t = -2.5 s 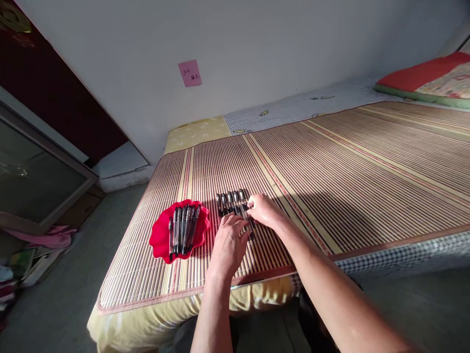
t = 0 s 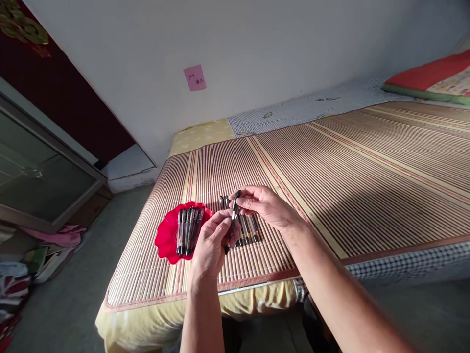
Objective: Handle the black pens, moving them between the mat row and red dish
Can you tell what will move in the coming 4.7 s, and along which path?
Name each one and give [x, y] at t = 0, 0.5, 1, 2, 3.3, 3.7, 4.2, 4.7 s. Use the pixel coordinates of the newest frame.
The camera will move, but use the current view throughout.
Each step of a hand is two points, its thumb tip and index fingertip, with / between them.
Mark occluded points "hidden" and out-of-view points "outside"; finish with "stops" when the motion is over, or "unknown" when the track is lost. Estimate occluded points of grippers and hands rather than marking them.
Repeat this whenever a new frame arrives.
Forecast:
black gel pen: [231, 223] [225, 218] [222, 217] [222, 218] [224, 217] [226, 216] [221, 219] [227, 219]
black and clear pen cap: [237, 198] [287, 172] [262, 196] [255, 197] [254, 196] [253, 194] hidden hidden
left hand: [235, 217]/[235, 215] [232, 216]/[231, 222] [227, 216]/[227, 220] [227, 215]/[226, 220] [229, 216]/[230, 222] [231, 217]/[229, 222] [229, 218]/[224, 217] [235, 216]/[230, 219]
right hand: [233, 200]/[230, 201] [280, 169]/[283, 175] [258, 200]/[264, 202] [253, 201]/[249, 197] [255, 199]/[249, 193] [252, 196]/[248, 191] [223, 202]/[225, 205] [226, 202]/[228, 206]

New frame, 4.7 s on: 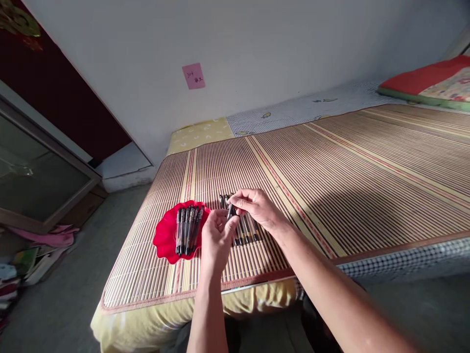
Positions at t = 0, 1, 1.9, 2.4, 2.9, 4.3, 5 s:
black gel pen: [228, 218] [232, 218] [233, 216] [232, 220] [264, 219] [261, 222] [261, 221]
right hand: [227, 201]/[230, 205] [230, 205]/[229, 205] [236, 191]/[234, 190] [224, 207]/[226, 209] [256, 200]/[260, 202] [259, 210]/[261, 210] [260, 210]/[260, 210]

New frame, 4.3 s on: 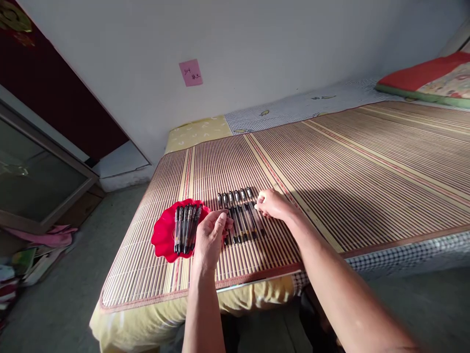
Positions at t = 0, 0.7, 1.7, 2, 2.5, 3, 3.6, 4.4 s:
black gel pen: [176, 229] [176, 229] [176, 229] [176, 229] [177, 223] [204, 215] [276, 193] [227, 205]
black and clear pen cap: hidden hidden hidden hidden hidden [206, 195] [270, 175] [257, 188]
left hand: [226, 212]/[229, 212] [227, 212]/[229, 212] [228, 212]/[229, 213] [233, 220]/[234, 219] [189, 229]/[185, 232] [203, 220]/[201, 222] [267, 188]/[258, 195] [230, 195]/[227, 203]
right hand: [258, 207]/[259, 207] [258, 207]/[258, 208] [260, 205]/[258, 208] [260, 202]/[261, 206] [257, 197]/[260, 201] [246, 190]/[248, 195] [262, 174]/[259, 183] [249, 187]/[253, 187]

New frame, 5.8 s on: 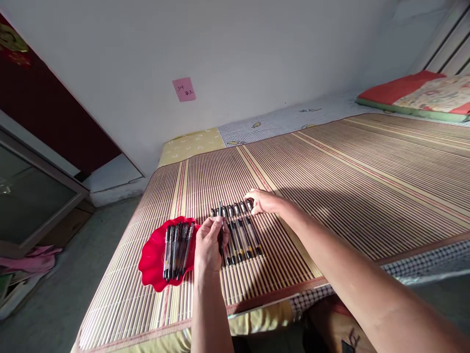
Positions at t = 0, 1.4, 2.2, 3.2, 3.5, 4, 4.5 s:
black gel pen: [220, 229] [226, 225] [236, 221] [238, 240] [224, 237] [232, 242] [245, 229]
thin pen ink refill: hidden hidden hidden [245, 212] [263, 195] [238, 214] hidden
left hand: [225, 215]/[222, 224] [236, 217]/[228, 223] [243, 219]/[234, 226] [242, 222]/[247, 235] [231, 221]/[234, 234] [237, 222]/[237, 233] [241, 217]/[248, 232]
right hand: [252, 216]/[241, 203] [229, 204]/[229, 209] [235, 204]/[234, 209] [248, 193]/[245, 193] [268, 178]/[268, 178] [241, 194]/[235, 195] [235, 205]/[240, 206]

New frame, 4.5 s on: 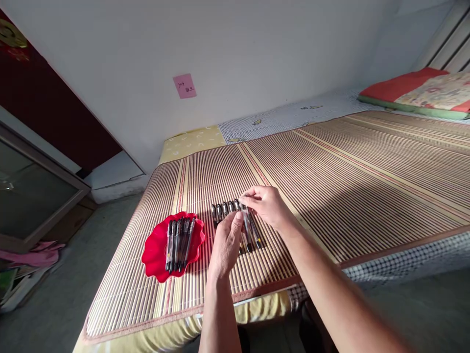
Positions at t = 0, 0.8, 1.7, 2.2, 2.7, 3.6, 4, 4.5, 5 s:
black gel pen: [245, 222] [260, 229] stops
black gel pen: [169, 245] [169, 245] [169, 245] [169, 245] [169, 245] [165, 239] [231, 212] [261, 213] [246, 216]
black and clear pen cap: hidden hidden hidden hidden hidden [164, 223] [219, 195] [243, 197] [244, 193]
left hand: [241, 211]/[248, 225] [234, 214]/[236, 221] [238, 215]/[239, 224] [245, 225]/[246, 228] [164, 239]/[162, 240] [164, 244]/[164, 245] [218, 219]/[217, 224] [244, 217]/[240, 220] [243, 218]/[239, 225]
right hand: [235, 199]/[240, 201] [256, 211]/[256, 213] [260, 216]/[257, 216] [255, 206]/[257, 211] [253, 200]/[254, 204] [252, 200]/[252, 203] [241, 193]/[234, 195] [240, 199]/[235, 197] [245, 186]/[243, 193]

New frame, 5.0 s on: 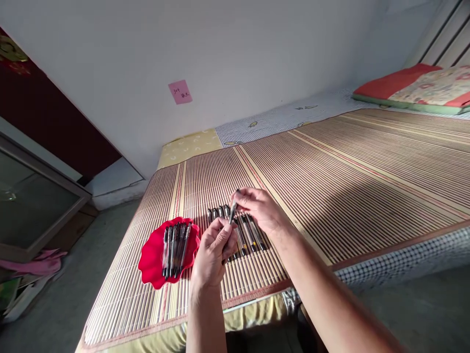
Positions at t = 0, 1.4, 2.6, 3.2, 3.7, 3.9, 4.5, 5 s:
black gel pen: [229, 225] [197, 232] [210, 225] [219, 223] [228, 224] [228, 224] [231, 230] [231, 223]
black and clear pen cap: [236, 198] [253, 202] hidden hidden hidden hidden hidden hidden
left hand: [234, 224]/[231, 230] [211, 220]/[211, 227] [225, 224]/[218, 224] [228, 221]/[227, 224] [234, 220]/[236, 227] [241, 222]/[231, 227] [233, 220]/[238, 233] [236, 221]/[232, 229]
right hand: [236, 191]/[236, 198] [253, 213]/[248, 200] [226, 205]/[226, 207] [228, 204]/[231, 207] [231, 207]/[232, 210] stops

